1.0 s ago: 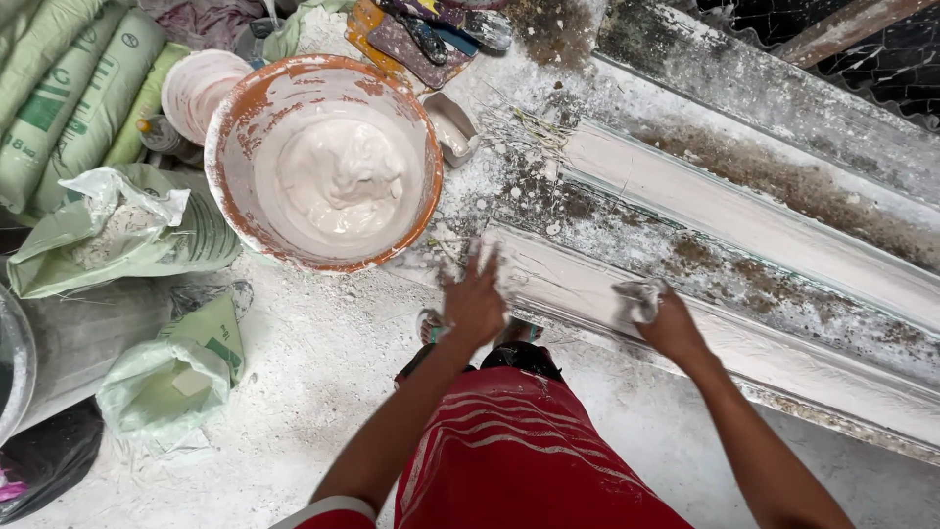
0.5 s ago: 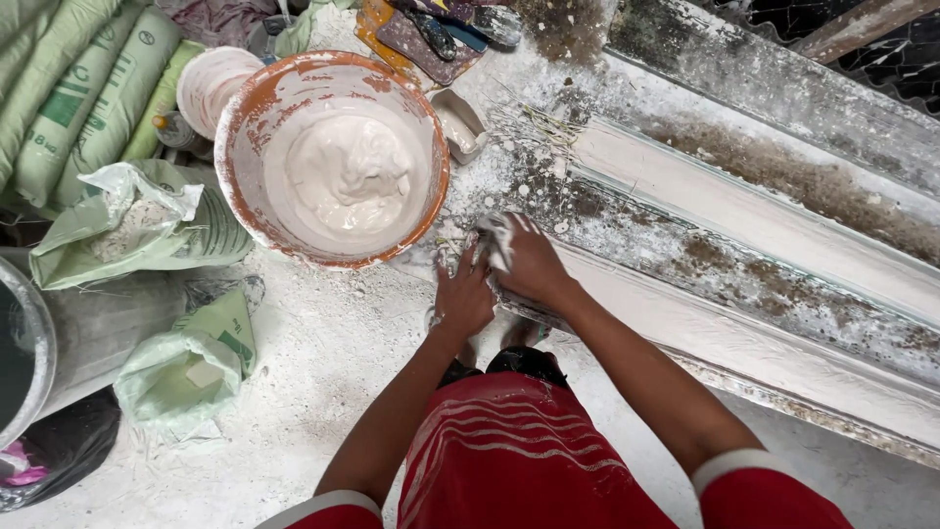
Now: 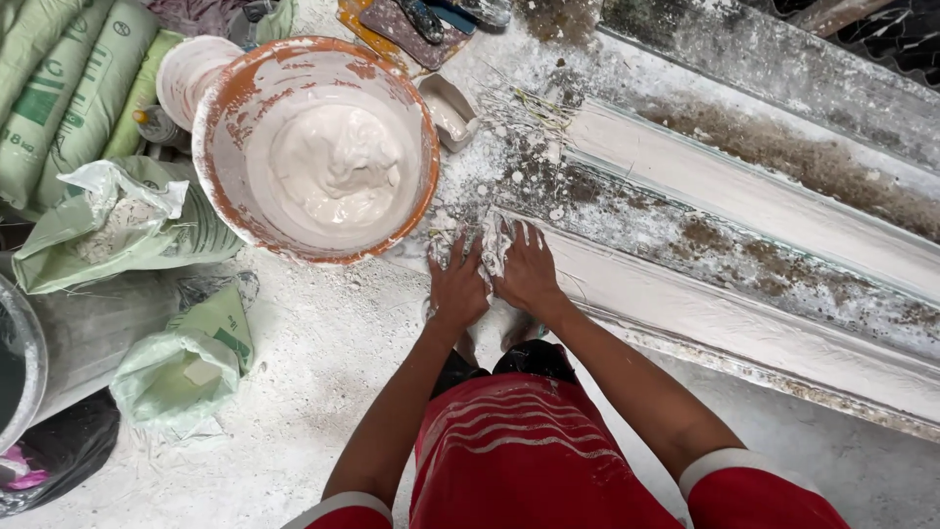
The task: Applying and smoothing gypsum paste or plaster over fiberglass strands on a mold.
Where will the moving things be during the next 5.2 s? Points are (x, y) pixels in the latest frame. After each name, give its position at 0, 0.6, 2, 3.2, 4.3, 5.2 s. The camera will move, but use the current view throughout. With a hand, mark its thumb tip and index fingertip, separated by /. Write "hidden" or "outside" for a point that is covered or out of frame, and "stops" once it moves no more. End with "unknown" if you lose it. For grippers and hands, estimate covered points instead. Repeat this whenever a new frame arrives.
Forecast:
tuft of fiberglass strands: (552, 119) (552, 119) (552, 119) (551, 126) (539, 130) (569, 131)
left hand: (487, 280)/(482, 255) (576, 300)/(575, 266) (501, 281)/(492, 279) (532, 115)/(531, 117) (524, 143)/(516, 145) (542, 141)/(532, 143)
right hand: (490, 269)/(503, 232) (654, 320)/(677, 299) (512, 270)/(523, 236) (679, 99)/(666, 109) (556, 164)/(557, 138) (609, 142)/(611, 151)

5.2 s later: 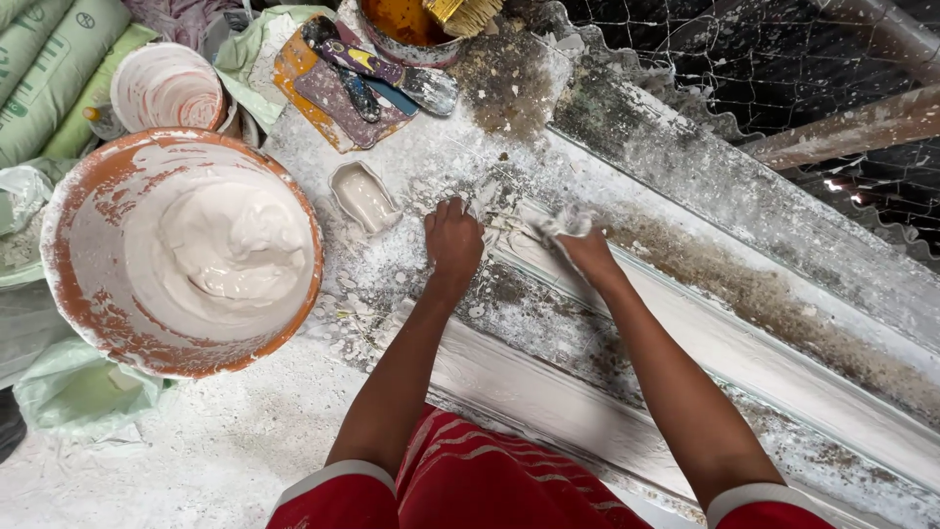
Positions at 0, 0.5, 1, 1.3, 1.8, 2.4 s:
left hand: (480, 228)/(470, 228) (469, 248)/(456, 235) (512, 278)/(505, 263) (508, 274)/(498, 269) (544, 281)/(531, 282) (505, 264)/(496, 253)
right hand: (552, 234)/(557, 240) (528, 250)/(545, 221) (535, 258)/(542, 249) (571, 274)/(587, 269) (575, 260)/(577, 251) (536, 267)/(567, 259)

